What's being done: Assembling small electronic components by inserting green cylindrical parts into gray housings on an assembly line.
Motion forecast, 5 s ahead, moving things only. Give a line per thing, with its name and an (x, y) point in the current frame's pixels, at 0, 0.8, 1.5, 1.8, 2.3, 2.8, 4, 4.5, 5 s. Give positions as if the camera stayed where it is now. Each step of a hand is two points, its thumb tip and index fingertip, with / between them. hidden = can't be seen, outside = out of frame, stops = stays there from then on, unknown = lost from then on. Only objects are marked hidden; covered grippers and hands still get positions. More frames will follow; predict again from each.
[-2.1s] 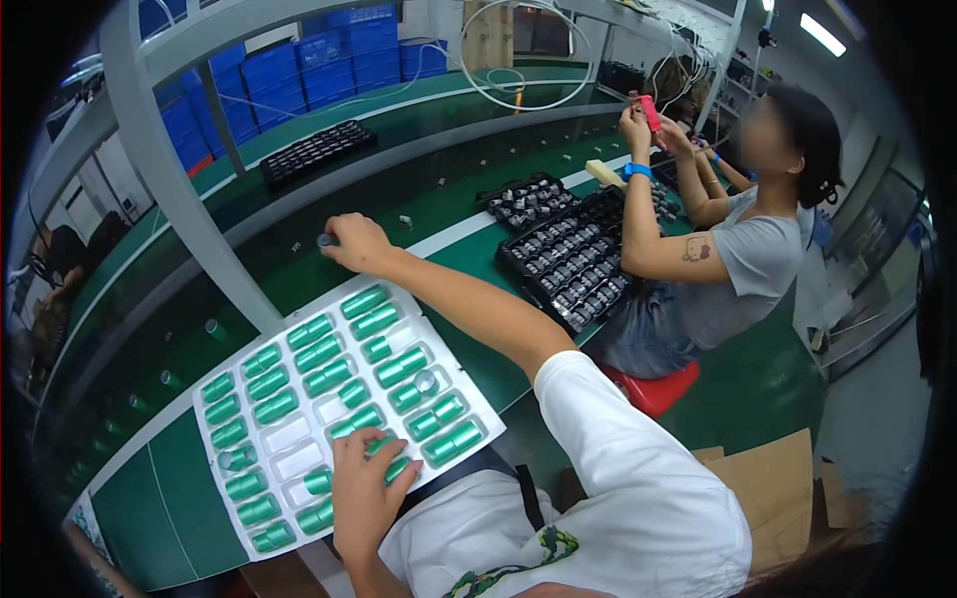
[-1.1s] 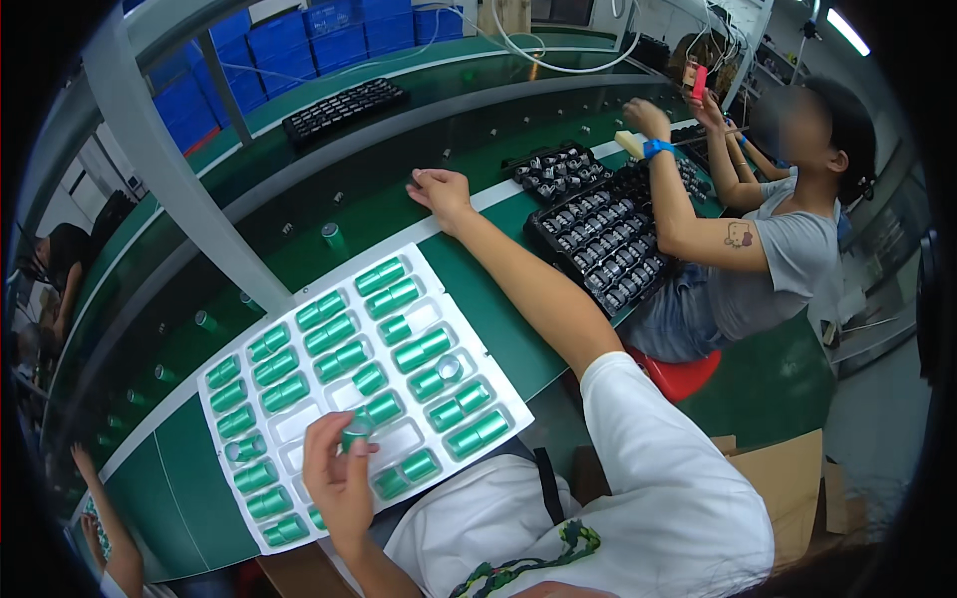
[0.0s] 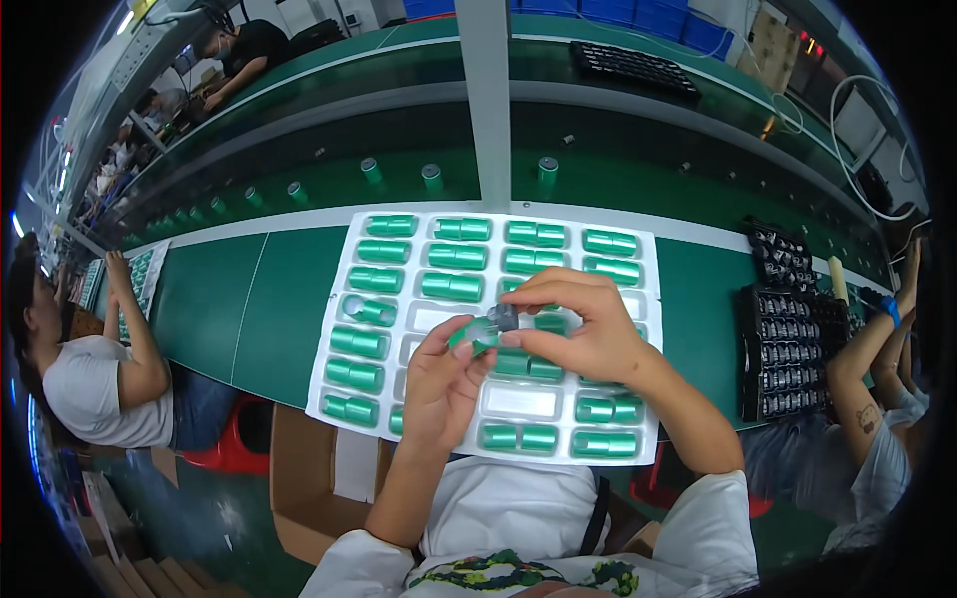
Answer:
green metal sleeve: (474, 336) (452, 340) (461, 323) (610, 177) (539, 172) (455, 173) stops
small gray plastic insert: (504, 317) (500, 351) hidden hidden hidden hidden hidden hidden hidden
left hand: (463, 348)/(465, 316) (484, 353)/(475, 311) (515, 381)/(487, 326) (561, 459)/(563, 425) (543, 453)/(546, 429) (542, 452)/(549, 426) (547, 453)/(548, 429) stops
right hand: (518, 340)/(509, 298) (514, 369)/(504, 338) (510, 352)/(511, 326) (608, 183)/(623, 166) (613, 160)/(608, 149) (703, 564)/(729, 532) outside outside outside

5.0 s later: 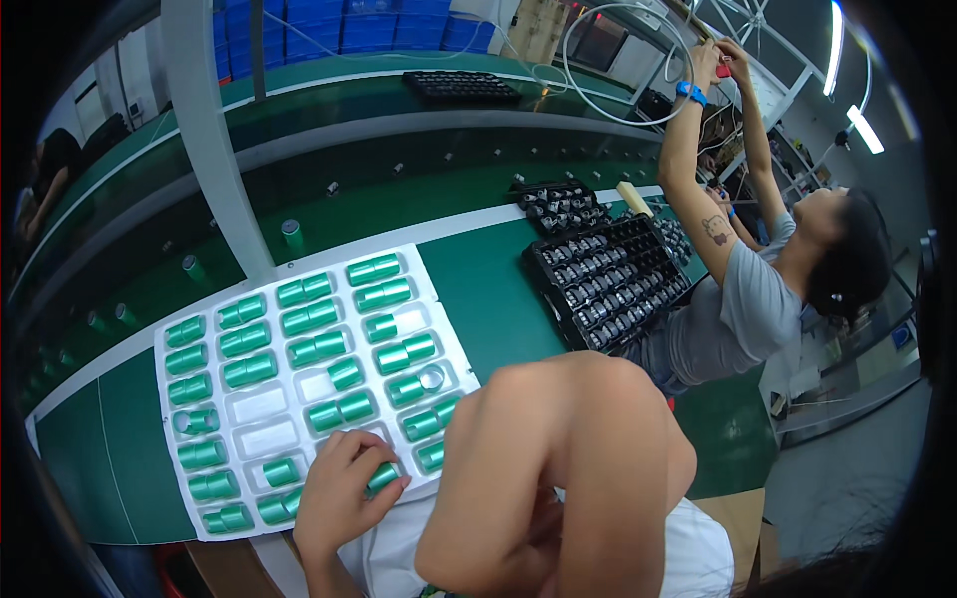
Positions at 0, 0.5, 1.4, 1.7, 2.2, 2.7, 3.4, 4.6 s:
green metal sleeve: (381, 478) (382, 477) hidden hidden hidden hidden (380, 473) (299, 417)
left hand: (405, 481)/(391, 464) (405, 483)/(392, 464) (395, 483)/(385, 462) (392, 486)/(390, 460) (397, 477)/(389, 453) (391, 473)/(378, 455) (396, 482)/(395, 458) (299, 421)/(293, 392)
right hand: outside outside (546, 538)/(551, 534) (314, 515)/(319, 506) (283, 471)/(282, 457) (242, 476)/(230, 472) (452, 190)/(461, 181) (348, 400)/(314, 355)

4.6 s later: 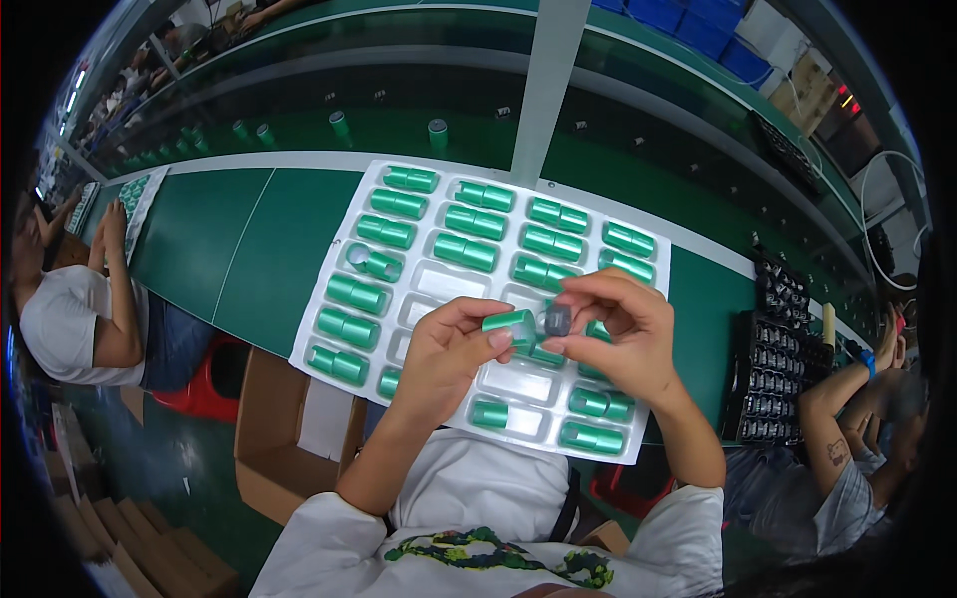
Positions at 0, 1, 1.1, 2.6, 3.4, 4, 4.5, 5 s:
green metal sleeve: (508, 330) (518, 301) (556, 274) (601, 177) stops
green metal sleeve: (511, 337) (511, 337) (511, 337) (484, 303) (496, 310) (496, 326) (686, 202) (581, 176)
green metal sleeve: (424, 355) (424, 355) (424, 355) hidden hidden hidden (441, 354) (454, 340)
small gray plastic insert: hidden hidden hidden (592, 247) (526, 319) hidden hidden hidden
left hand: (496, 331)/(504, 300) (528, 353)/(512, 303) (526, 360)/(515, 309) (462, 300)/(472, 269) (490, 310)/(502, 278) (522, 354)/(512, 299) (450, 371)/(445, 340) (456, 319)/(487, 298)
right hand: (558, 344)/(561, 286) (530, 330)/(529, 303) (557, 289)/(563, 252) (596, 261)/(593, 213) (532, 342)/(530, 304) (510, 361)/(511, 336) (667, 195)/(684, 177) (711, 216)/(718, 208)

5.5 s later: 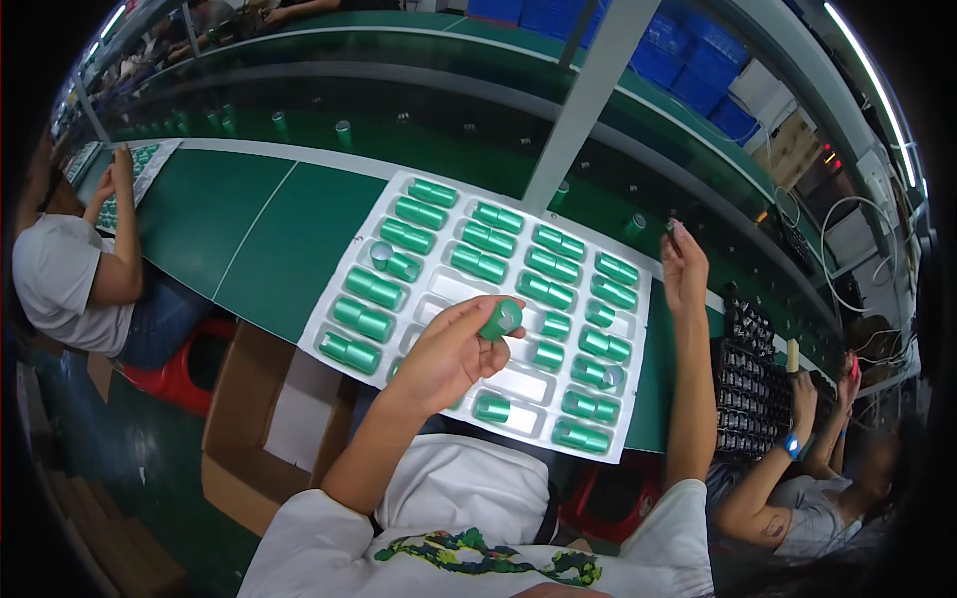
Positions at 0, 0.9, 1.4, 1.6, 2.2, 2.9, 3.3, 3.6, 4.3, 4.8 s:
green metal sleeve: (501, 318) (522, 333) (524, 337) (519, 344) (677, 238) (608, 212) stops
green metal sleeve: (492, 407) (492, 407) (494, 408) (495, 409) (497, 411) (532, 370) (528, 334) (513, 327) (524, 339) (520, 334)
small gray plastic insert: (671, 229) (540, 346) (536, 362) (532, 372) hidden hidden hidden hidden hidden hidden
small gray plastic insert: hidden hidden hidden hidden hidden (698, 262) (708, 242) (621, 257) (533, 349) hidden
left hand: (488, 300)/(516, 301) (514, 310)/(520, 338) (539, 349)/(536, 358) (552, 392)/(526, 370) (494, 434)/(503, 403) (521, 357)/(547, 343) (505, 323)/(528, 309) (489, 307)/(509, 303) (509, 310)/(508, 332) (540, 350)/(522, 348)
right hand: (683, 233)/(671, 223) (529, 372)/(542, 329) (534, 382)/(549, 360) (540, 388)/(545, 370) (643, 235)/(656, 227) (694, 264)/(701, 263) (708, 244)/(699, 234) (640, 252)/(614, 241) (531, 373)/(543, 338) (533, 373)/(546, 351)

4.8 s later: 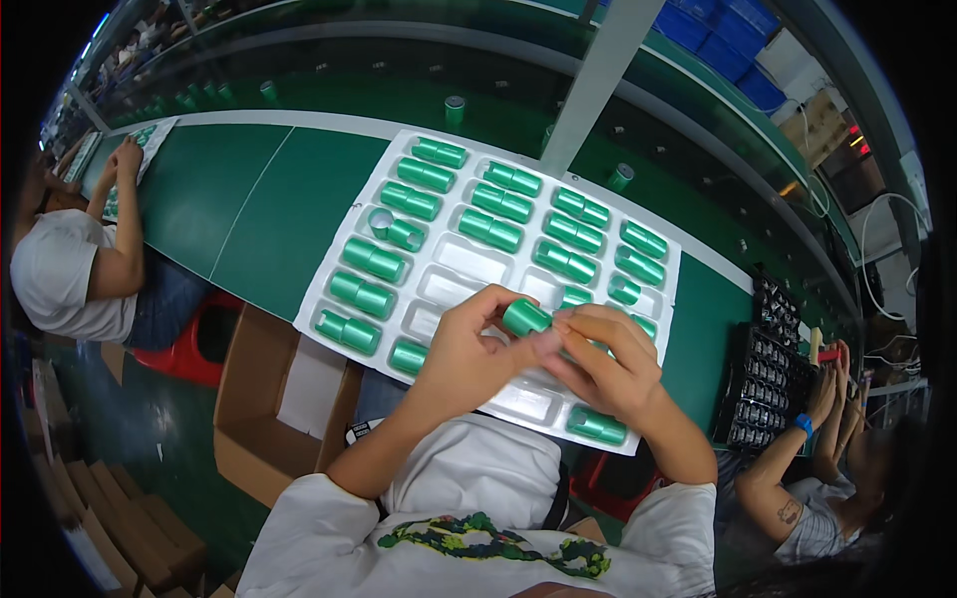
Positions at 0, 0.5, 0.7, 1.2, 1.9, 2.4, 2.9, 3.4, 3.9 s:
green metal sleeve: (526, 318) (517, 306) (673, 193) (649, 190) stops
green metal sleeve: hidden hidden (447, 373) (448, 370) (437, 371) (440, 371) (471, 342) (500, 333) (503, 341)
small gray plastic insert: hidden hidden hidden (724, 204) (744, 207) (644, 215) (609, 250) (524, 335) (521, 349)
left hand: (550, 334)/(530, 329) (509, 363)/(497, 310) (441, 387)/(442, 339) (444, 378)/(440, 356) (435, 392)/(449, 355) (431, 387)/(444, 356) (466, 363)/(468, 325) (503, 354)/(495, 311) (498, 358)/(508, 322)
right hand: (542, 357)/(557, 335) (537, 322)/(547, 294) (651, 198)/(664, 184) (714, 215)/(731, 202) (749, 210)/(740, 201) (663, 210)/(642, 199) (614, 258)/(603, 216) (530, 358)/(530, 323) (526, 363)/(527, 332)

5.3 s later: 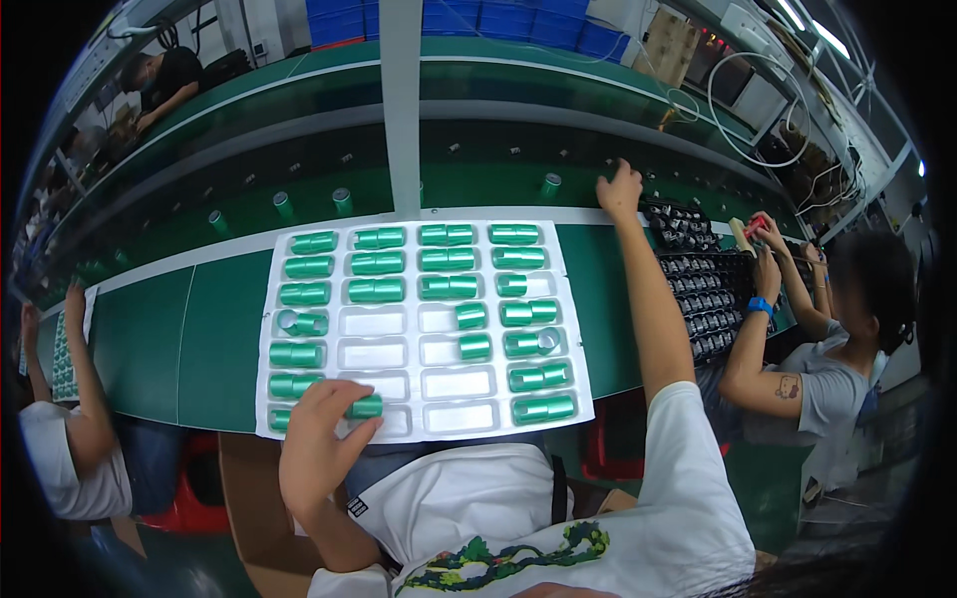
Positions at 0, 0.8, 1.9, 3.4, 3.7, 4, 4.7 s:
green metal sleeve: (363, 405) (407, 357) (447, 366) (511, 189) stops
green metal sleeve: (474, 347) (474, 347) hidden (462, 349) (452, 344) (442, 341) (455, 360)
small gray plastic insert: hidden (488, 251) (462, 357) hidden hidden hidden hidden
small gray plastic insert: hidden hidden hidden hidden (597, 174) (547, 207) (474, 356)
left hand: (374, 426)/(368, 397) (396, 361)/(404, 328) (426, 343)/(465, 349) (474, 360)/(471, 328) (440, 343)/(449, 314) (416, 332)/(437, 313) (440, 333)/(459, 347)
right hand: (601, 180)/(617, 162) (498, 257)/(479, 225) (475, 382)/(452, 346) (595, 191)/(619, 183) (596, 175)/(602, 169) (553, 206)/(537, 182) (484, 375)/(470, 344)

